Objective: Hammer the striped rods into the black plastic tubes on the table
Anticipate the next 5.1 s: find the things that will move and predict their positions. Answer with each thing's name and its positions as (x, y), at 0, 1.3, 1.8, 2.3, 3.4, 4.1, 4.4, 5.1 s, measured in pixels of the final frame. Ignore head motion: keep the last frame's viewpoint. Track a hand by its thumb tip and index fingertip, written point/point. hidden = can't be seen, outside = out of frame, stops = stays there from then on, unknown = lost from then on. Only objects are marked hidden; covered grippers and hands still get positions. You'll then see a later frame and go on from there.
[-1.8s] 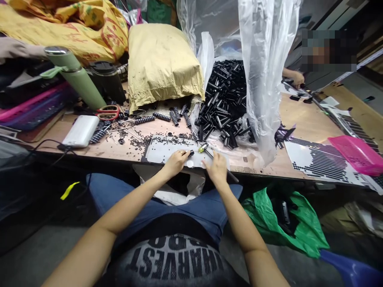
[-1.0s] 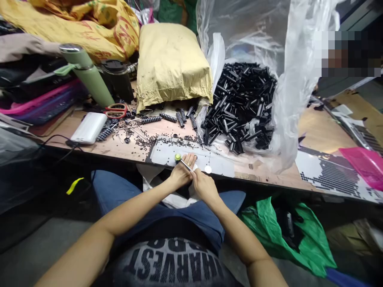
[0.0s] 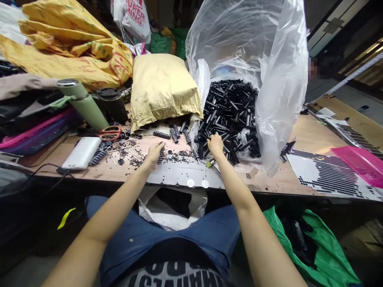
small hammer with yellow-green head: (219, 170) (219, 170) (219, 170) (219, 170) (188, 184) (225, 171) (227, 173) (231, 179)
striped rod: (161, 155) (179, 178) (183, 187) (192, 178) (183, 175) hidden hidden hidden
striped rod: (162, 135) (162, 135) (162, 135) (162, 135) (162, 135) (163, 136) (168, 143) (179, 158)
black plastic tube: hidden hidden hidden hidden hidden hidden (208, 150) (194, 150)
left hand: (165, 143)/(165, 146) (183, 159)/(187, 157) (189, 165)/(190, 168) (193, 177)/(195, 166) (195, 182)/(195, 167) (169, 139)/(169, 136) (171, 142)/(170, 141) (188, 157)/(184, 159)
right hand: (210, 138)/(210, 138) (175, 197)/(190, 158) (177, 201)/(187, 163) (185, 183)/(194, 164) (191, 187)/(190, 190) (224, 166)/(225, 166) (210, 147)/(213, 148) (194, 154)/(192, 155)

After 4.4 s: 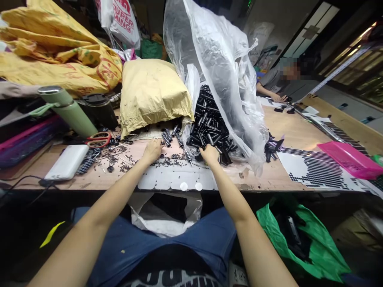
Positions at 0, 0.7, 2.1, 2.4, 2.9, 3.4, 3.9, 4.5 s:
small hammer with yellow-green head: (220, 174) (224, 179) (224, 179) (224, 179) (224, 179) (224, 179) (216, 176) (182, 183)
striped rod: (159, 147) (170, 161) (181, 183) (176, 191) (174, 192) (181, 178) (178, 173) (172, 175)
black plastic tube: (200, 151) (185, 152) (197, 183) (181, 186) (180, 187) (183, 174) (180, 172) (174, 174)
left hand: (163, 146)/(162, 144) (179, 160)/(176, 162) (183, 171)/(186, 168) (181, 169)/(185, 169) (183, 169)/(184, 177) (186, 175)/(185, 168) (176, 175)/(183, 170) (184, 181)/(187, 171)
right hand: (202, 148)/(205, 149) (185, 156)/(184, 158) (189, 200)/(200, 165) (180, 204)/(182, 169) (173, 207)/(180, 169) (175, 188)/(183, 165) (217, 177)/(217, 179) (185, 186)/(185, 191)

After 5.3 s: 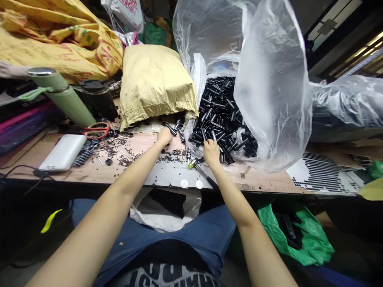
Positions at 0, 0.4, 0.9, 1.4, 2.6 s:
small hammer with yellow-green head: (203, 174) (203, 174) (203, 174) (203, 174) (210, 179)
striped rod: (173, 142) (177, 147) (172, 165) (176, 175) (182, 173)
black plastic tube: (205, 136) (189, 150) (185, 167) (179, 173) (183, 173)
right hand: (206, 148)/(203, 147) (190, 154)/(189, 156) (181, 180)/(189, 148) (176, 191)/(182, 158) (212, 181)/(210, 187)

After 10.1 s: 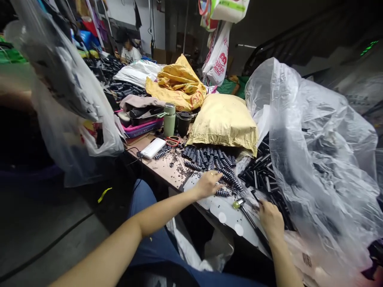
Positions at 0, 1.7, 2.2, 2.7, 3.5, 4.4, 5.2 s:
black plastic tube: (256, 198) (255, 204) (255, 204) (255, 204) (255, 204) (252, 206) (228, 206)
striped rod: (193, 166) (193, 166) (193, 166) (193, 166) (193, 166) (196, 166) (224, 194)
right hand: (261, 204)/(259, 202) (260, 212)/(263, 213) (260, 211)/(261, 214) (260, 211)/(263, 213) (258, 210)/(260, 214) (251, 210)/(250, 206) (223, 215)/(233, 193)

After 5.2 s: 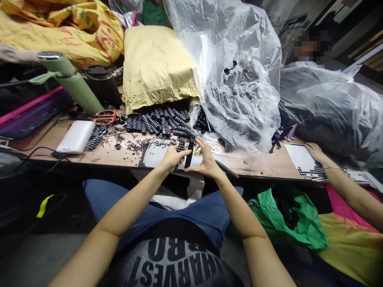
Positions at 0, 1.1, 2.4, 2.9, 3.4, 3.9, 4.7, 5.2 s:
small hammer with yellow-green head: (223, 166) (223, 166) (185, 169) (214, 164) (228, 169) stops
striped rod: (179, 147) (179, 147) (179, 147) (179, 147) (184, 146) (185, 146) (180, 158) (181, 163)
black plastic tube: (189, 155) (187, 163) (187, 161) (191, 166) hidden hidden hidden hidden
striped rod: (181, 147) (184, 165) (186, 162) (189, 167) hidden hidden hidden hidden
black plastic tube: hidden hidden hidden hidden (222, 145) (194, 150) (194, 158) (185, 161)
left hand: (194, 150)/(186, 151) (190, 151)/(192, 149) (193, 175)/(193, 160) (189, 168)/(195, 163) (188, 150)/(188, 142) (195, 146)/(190, 149) (184, 144)/(187, 140) (188, 146)/(189, 145)
right hand: (186, 165)/(190, 143) (183, 176)/(190, 147) (191, 178)/(192, 181) (220, 166)/(221, 172) (222, 150)/(224, 150) (197, 156)/(196, 156) (187, 170)/(199, 141) (181, 174)/(187, 143)

